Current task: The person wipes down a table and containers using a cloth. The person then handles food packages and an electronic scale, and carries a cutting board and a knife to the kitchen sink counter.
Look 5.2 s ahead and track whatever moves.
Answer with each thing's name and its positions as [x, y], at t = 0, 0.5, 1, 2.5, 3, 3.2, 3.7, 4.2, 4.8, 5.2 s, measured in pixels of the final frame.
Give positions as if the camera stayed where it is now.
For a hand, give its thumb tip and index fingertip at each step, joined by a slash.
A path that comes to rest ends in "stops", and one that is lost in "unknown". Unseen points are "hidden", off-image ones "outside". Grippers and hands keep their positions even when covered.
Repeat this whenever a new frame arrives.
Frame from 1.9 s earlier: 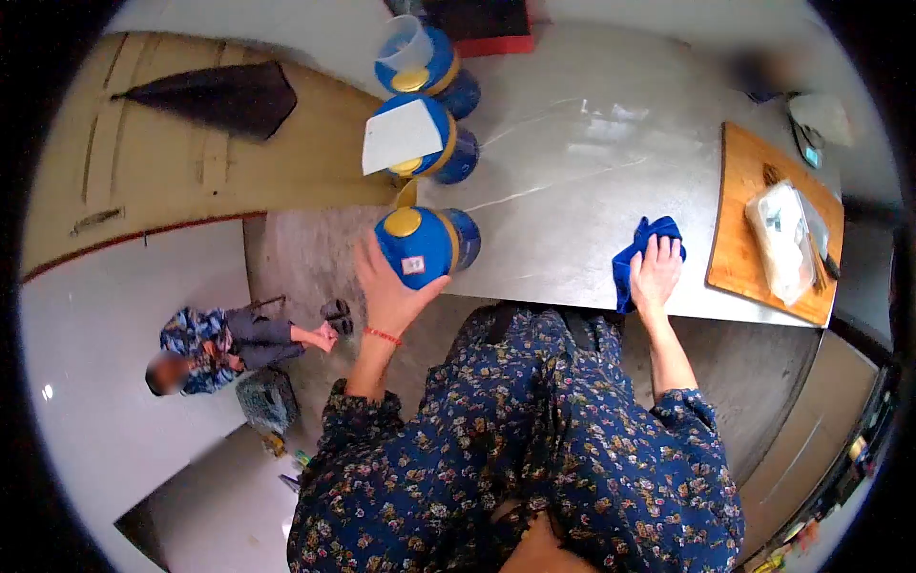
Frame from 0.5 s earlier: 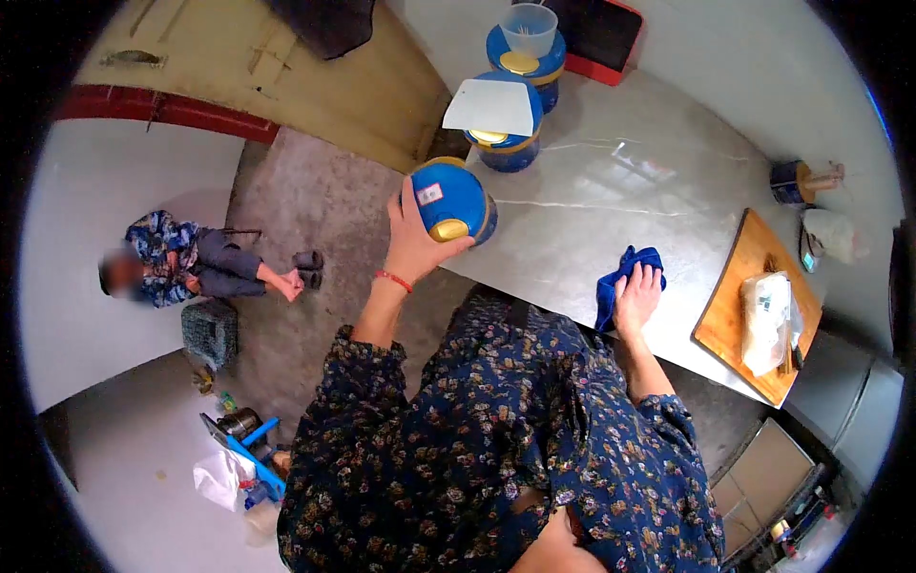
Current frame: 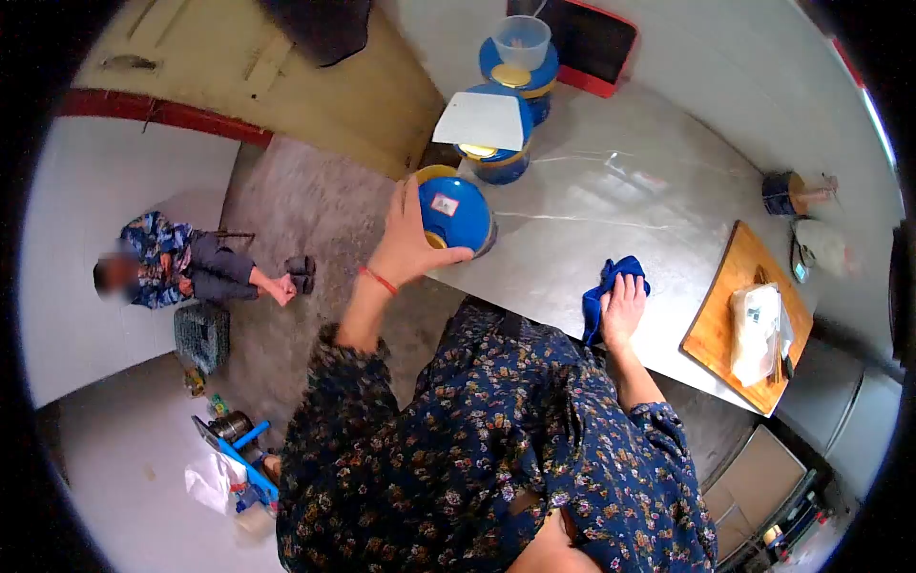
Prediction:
blue thermos with yellow trim: [454, 216] [463, 201] [456, 207] stops
blue cleaning cloth: [611, 292] [577, 243] [651, 120] [639, 423] [614, 287] [605, 256] [694, 126] [711, 172] [711, 190] [711, 190]
left hand: [465, 254]/[413, 178] [480, 222]/[428, 162] [601, 211]/[582, 174] [594, 285]/[596, 241] [564, 293]/[562, 253] [543, 287]/[531, 250] [604, 268]/[591, 239] [688, 245]/[685, 212] [727, 245]/[724, 214] [709, 251]/[700, 217]
right hand: [608, 293]/[620, 274] [576, 236]/[575, 217] [656, 108]/[660, 95] [656, 415]/[647, 424] [592, 329]/[592, 300] [593, 288]/[587, 260] [679, 122]/[685, 107] [698, 182]/[707, 162] [783, 172]/[800, 171] [789, 178]/[802, 179]

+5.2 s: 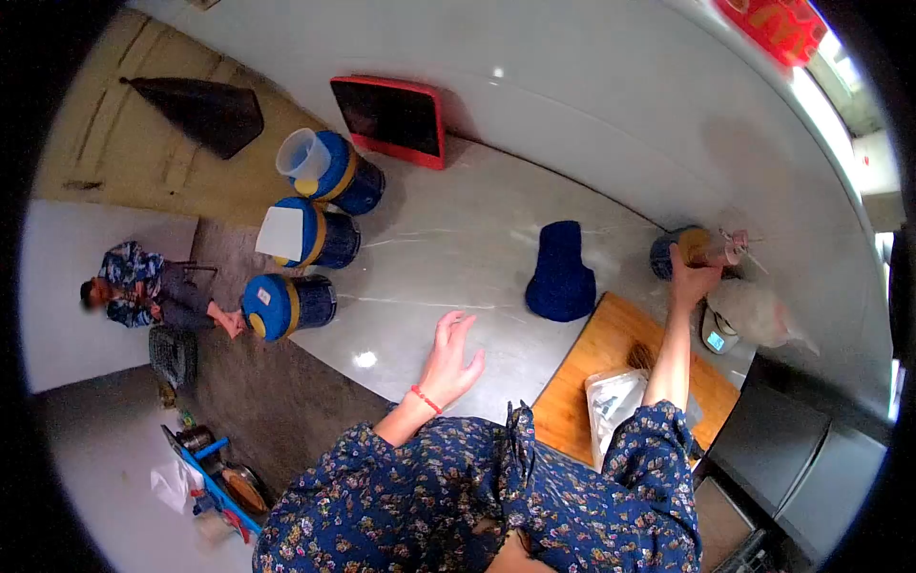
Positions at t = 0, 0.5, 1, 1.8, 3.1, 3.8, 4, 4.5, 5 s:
blue can with gold lid and a metal press on top: [683, 254] [602, 215] [488, 163] [480, 148] stops
plastic bag of white powder: [753, 312] [753, 312] [753, 312] [753, 312] [753, 312] [753, 312] [753, 312] [758, 298] [770, 336]
left hand: [480, 354]/[469, 318] [424, 347]/[411, 313] [344, 338]/[331, 308] [346, 334]/[335, 302] [183, 434]/[167, 424] unknown
right hand: [677, 244]/[704, 243] [578, 210]/[611, 200] [450, 165]/[492, 146] [453, 128]/[485, 123] [464, 346]/[481, 330] [725, 399]/[752, 397] [781, 346]/[810, 333] [799, 306]/[799, 299] [818, 339]/[820, 334]

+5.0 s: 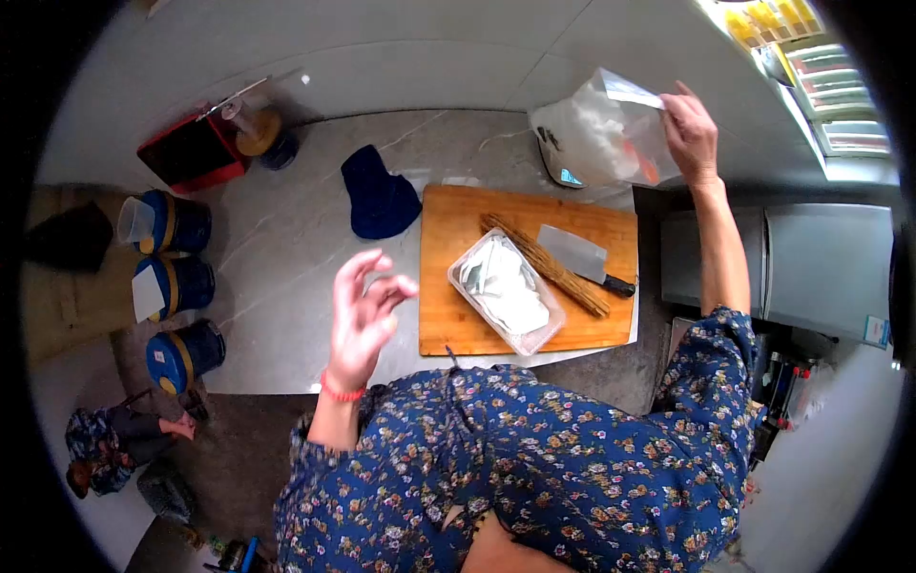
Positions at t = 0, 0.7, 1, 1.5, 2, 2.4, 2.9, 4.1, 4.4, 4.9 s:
plastic bag of white powder: [607, 135] [467, 370] [299, 367] [314, 360] [310, 332] [307, 342] [318, 350] [330, 332] [396, 333] [430, 357]
left hand: [398, 320]/[374, 250] [379, 462]/[394, 345] [277, 467]/[244, 379] [255, 458]/[234, 382] [232, 427]/[233, 356] [239, 429]/[236, 361] [248, 431]/[246, 372] [247, 389]/[263, 340] [296, 321]/[338, 311] [363, 239]/[347, 201]
right hand: [662, 103]/[661, 96] [805, 265]/[762, 208] [351, 247]/[342, 231] [340, 221]/[332, 213] [318, 229]/[317, 217] [296, 272]/[291, 262] [314, 285]/[308, 270] [351, 280]/[348, 269] [436, 312]/[426, 302] [452, 346]/[444, 338]

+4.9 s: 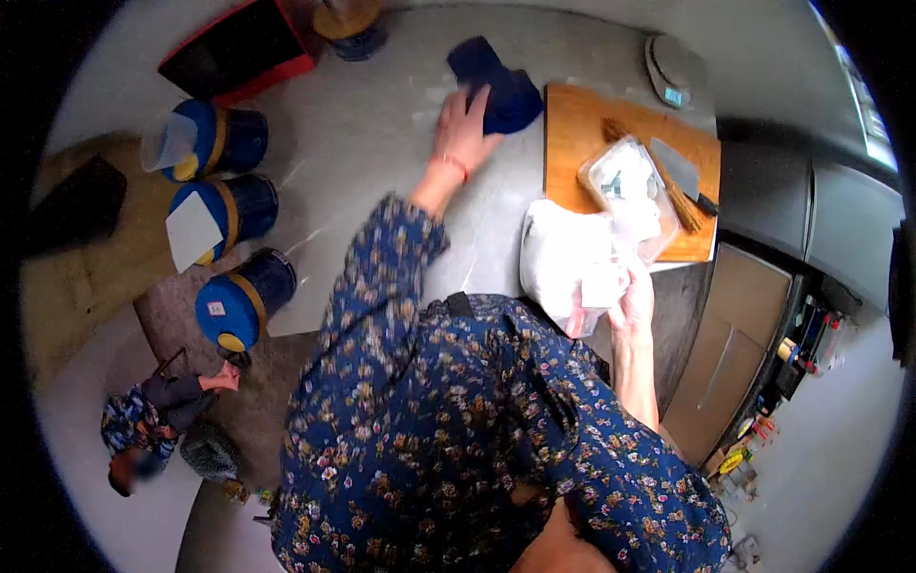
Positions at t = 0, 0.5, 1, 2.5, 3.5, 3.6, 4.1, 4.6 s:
blue cleaning cloth: [497, 89] [564, 221] [549, 203] [538, 212] [532, 203] [522, 213] [525, 241] [513, 236]
plastic bag of white powder: [575, 264] [597, 268] [581, 268] [586, 259] [577, 264] [572, 260] [583, 249] [575, 261]
left hand: [498, 133]/[483, 88] [558, 242]/[556, 215] [548, 205]/[543, 190] [543, 207]/[534, 200] [532, 191]/[521, 191] [521, 200]/[509, 200] [557, 264]/[517, 226] [527, 220]/[508, 218]
right hand: [624, 251]/[611, 243] [641, 266]/[631, 255] [640, 250]/[625, 239] [641, 241]/[623, 232] [632, 238]/[617, 230] [628, 234]/[611, 226] [637, 228]/[617, 220] [629, 235]/[612, 223]

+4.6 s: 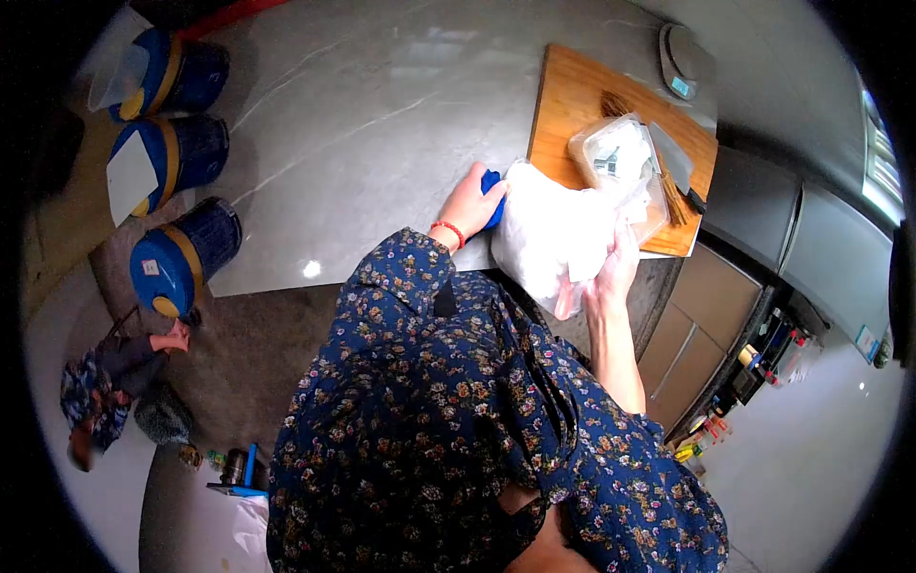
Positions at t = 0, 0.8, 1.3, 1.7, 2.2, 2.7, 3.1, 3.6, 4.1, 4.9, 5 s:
blue cleaning cloth: [491, 198] [482, 221] [424, 197] [389, 150] [322, 42] [464, 100] [489, 27] [511, 29] [543, 20] [621, 21] [633, 13]
plastic bag of white powder: [555, 236] [553, 235] [572, 71] outside outside stops
left hand: [507, 184]/[485, 179] [491, 189]/[486, 181] [430, 171]/[417, 169] [379, 118]/[376, 113] [332, 25]/[294, 31] [451, 114]/[461, 90] [337, 275]/[329, 251] [369, 250]/[363, 223] [422, 203]/[415, 173] [574, 141]/[570, 113] [582, 133]/[579, 104]
right hand: [627, 215]/[607, 199] [615, 207]/[590, 200] [670, 54]/[648, 49] outside [556, 10]/[551, 10] [458, 100]/[472, 67] [497, 15]/[512, 3] [516, 18]/[520, 9] [550, 12]/outside [612, 16]/outside [623, 6]/outside

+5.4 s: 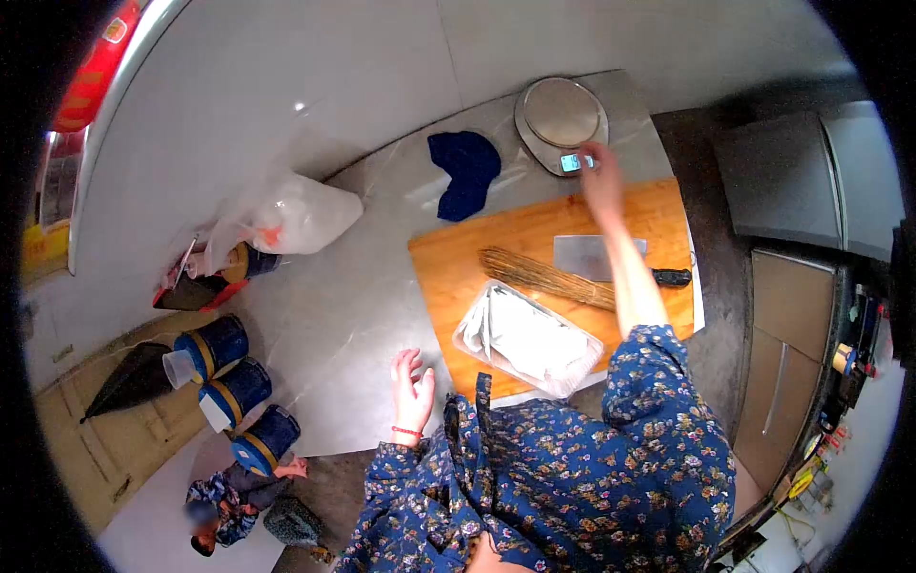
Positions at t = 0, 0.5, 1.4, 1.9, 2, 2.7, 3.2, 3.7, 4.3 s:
silver electronic scale: [563, 125] [563, 125] [594, 141] [596, 132] [593, 138] [428, 313] [313, 387] [306, 377] [300, 374]
left hand: [431, 374]/[417, 351] [442, 375]/[427, 353] [447, 419]/[431, 401] [448, 415]/[431, 399] [446, 417]/[429, 403] [380, 439]/[370, 425] [331, 463]/[324, 447] [312, 429]/[314, 409] [305, 410]/[306, 391]
right hand: [578, 155]/[586, 145] [595, 155]/[603, 153] [607, 154]/[613, 159] [615, 142]/[605, 144] [614, 144]/[605, 144] [458, 339]/[457, 320] [325, 408]/[326, 384] [314, 399]/[322, 370] [307, 398]/[322, 363]

